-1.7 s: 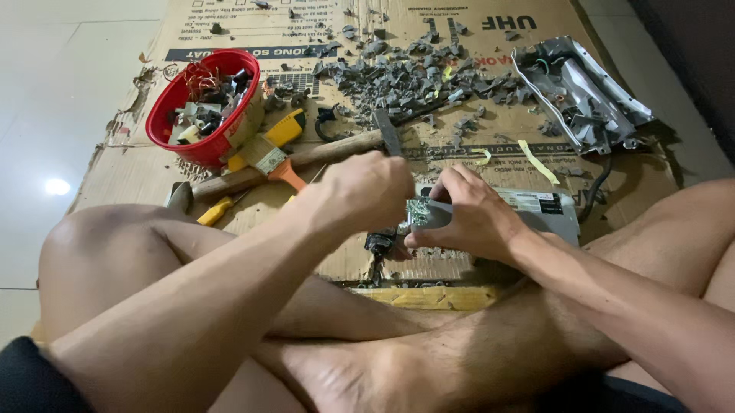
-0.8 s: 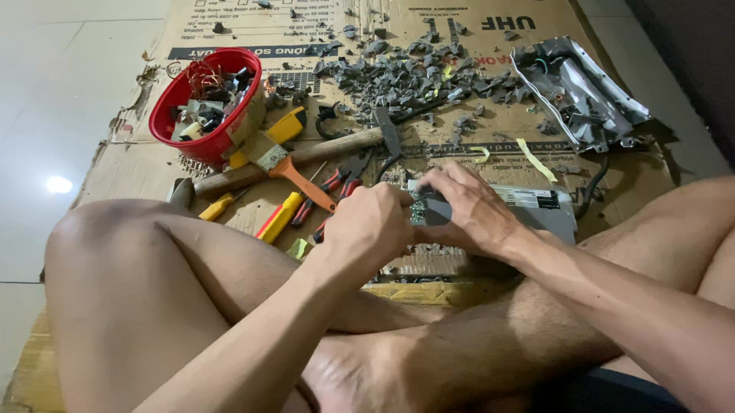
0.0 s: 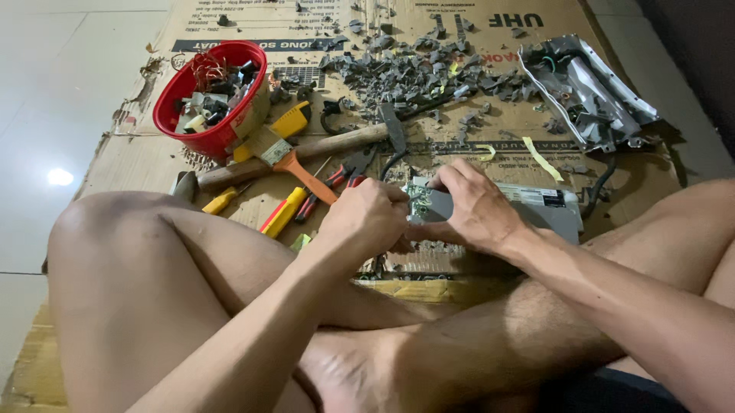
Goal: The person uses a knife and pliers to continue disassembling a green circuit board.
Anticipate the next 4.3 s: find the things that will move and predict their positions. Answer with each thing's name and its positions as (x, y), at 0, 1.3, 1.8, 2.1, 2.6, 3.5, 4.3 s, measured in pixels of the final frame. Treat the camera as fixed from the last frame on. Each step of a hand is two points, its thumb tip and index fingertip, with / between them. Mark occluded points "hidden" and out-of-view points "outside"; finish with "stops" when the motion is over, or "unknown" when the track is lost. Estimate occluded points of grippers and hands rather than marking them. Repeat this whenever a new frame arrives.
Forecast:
green circuit board coated in gray compound: (446, 208) (449, 207) (444, 213) (458, 188) (449, 202) (455, 195) (444, 188)
left hand: (404, 209)/(415, 209) (396, 197)/(395, 206) (380, 214)/(380, 216) (386, 218)/(387, 204) (403, 215)/(412, 225) (445, 216)/(434, 206) (419, 216)/(431, 205)
right hand: (431, 210)/(437, 187) (414, 222)/(424, 186) (404, 227)/(402, 185) (437, 203)/(463, 171) (453, 224)/(449, 184) (456, 217)/(458, 181) (439, 187)/(432, 166)

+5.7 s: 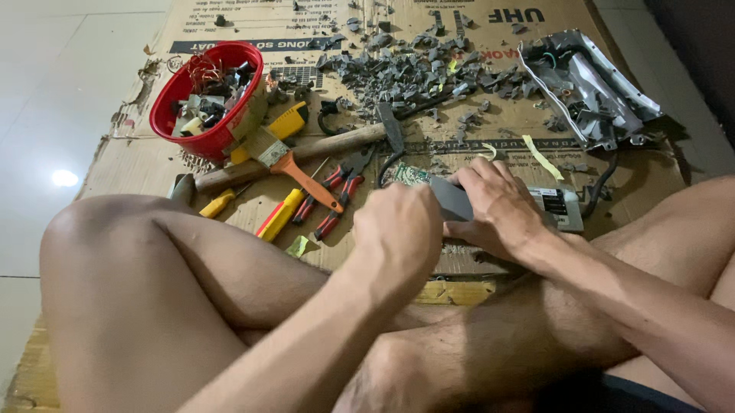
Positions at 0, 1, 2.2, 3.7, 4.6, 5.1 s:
left hand: (416, 218)/(413, 221) (419, 196)/(418, 204) (420, 223)/(423, 234) (424, 225)/(438, 223) (431, 212)/(434, 206) (424, 215)/(434, 222)
right hand: (441, 224)/(448, 187) (441, 210)/(447, 196) (448, 220)/(451, 187) (448, 205)/(470, 174) (447, 231)/(467, 197) (442, 232)/(461, 191)

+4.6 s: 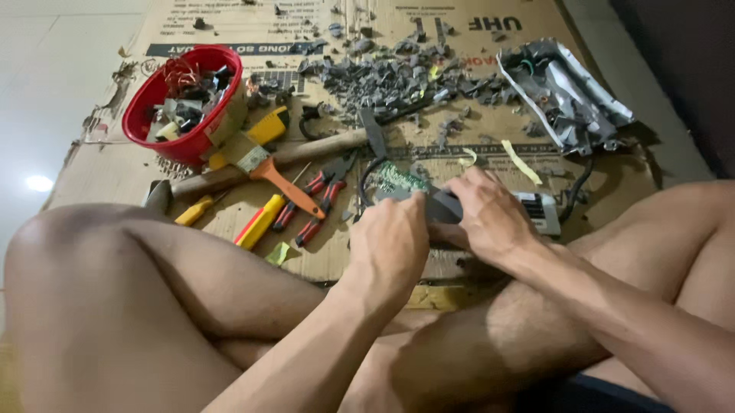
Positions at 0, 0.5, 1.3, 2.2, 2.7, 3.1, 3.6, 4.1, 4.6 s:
green circuit board coated in gray compound: (436, 200) (431, 200) (425, 200) (430, 210) (425, 198) (421, 196) (422, 194) (432, 195) (422, 198)
left hand: (410, 216)/(415, 210) (404, 220)/(415, 226) (408, 228)/(426, 217) (407, 231)/(421, 236) (415, 220)/(415, 233) (411, 237)/(410, 224) (421, 227)/(420, 227) (416, 203)/(421, 199) (407, 225)/(409, 226)
right hand: (428, 234)/(448, 200) (422, 236)/(441, 195) (431, 198)/(433, 192) (458, 223)/(447, 200) (450, 208)/(435, 194) (444, 206)/(430, 198) (440, 204)/(427, 203) (428, 228)/(442, 198) (421, 221)/(427, 191)

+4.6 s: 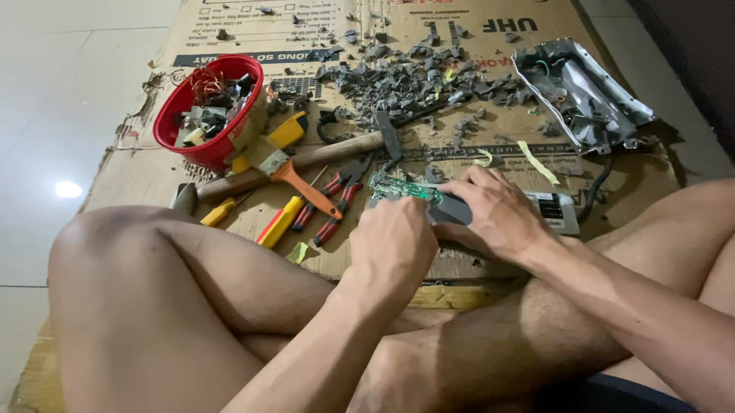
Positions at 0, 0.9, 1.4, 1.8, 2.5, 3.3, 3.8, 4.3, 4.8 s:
left hand: (420, 227)/(421, 228) (419, 223)/(424, 228) (405, 219)/(410, 220) (410, 220)/(419, 223) (405, 220)/(407, 229) (387, 224)/(387, 233) (401, 231)/(401, 218) (410, 211)/(423, 212) (392, 236)/(396, 235)
right hand: (434, 223)/(439, 194) (430, 223)/(439, 200) (436, 229)/(443, 198) (426, 232)/(437, 198) (428, 232)/(440, 199) (430, 218)/(450, 185) (430, 219)/(450, 184) (439, 222)/(453, 188) (434, 217)/(448, 184)

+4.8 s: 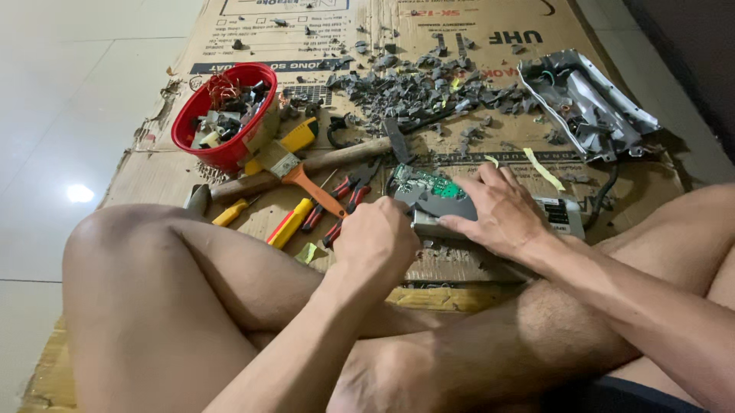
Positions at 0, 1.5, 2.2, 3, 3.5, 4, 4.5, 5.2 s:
left hand: (402, 233)/(405, 233) (417, 218)/(421, 189) (412, 227)/(426, 224) (421, 216)/(433, 212) (428, 218)/(423, 225) (427, 229)/(436, 221) (427, 229)/(429, 234) (429, 213)/(441, 207)

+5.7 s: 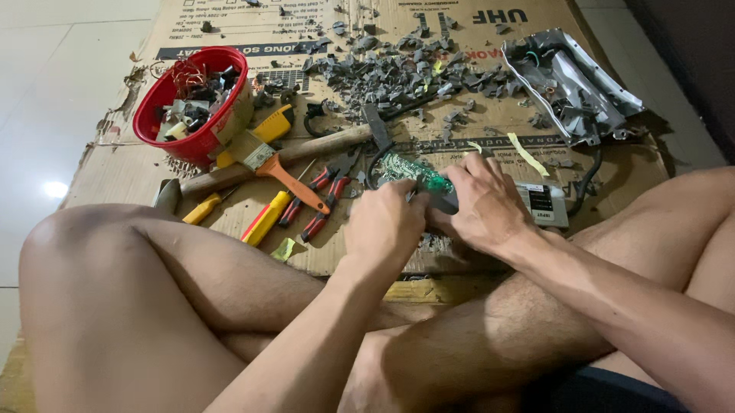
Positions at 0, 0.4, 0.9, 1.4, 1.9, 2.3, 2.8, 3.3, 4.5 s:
small knife: hidden (427, 178) (353, 165) hidden hidden hidden hidden hidden hidden
left hand: (422, 199)/(419, 190) (429, 188)/(429, 190) (379, 179)/(374, 196) (421, 233)/(423, 246) (425, 225)/(419, 231) (425, 190)/(434, 192) (402, 199)/(413, 195) (417, 223)/(425, 226) (421, 225)/(437, 234)
right hand: (424, 209)/(443, 180) (458, 200)/(448, 182) (437, 218)/(435, 172) (430, 220)/(449, 181) (440, 202)/(436, 179) (457, 195)/(442, 187) (429, 209)/(424, 186) (441, 219)/(449, 184) (451, 216)/(464, 183)

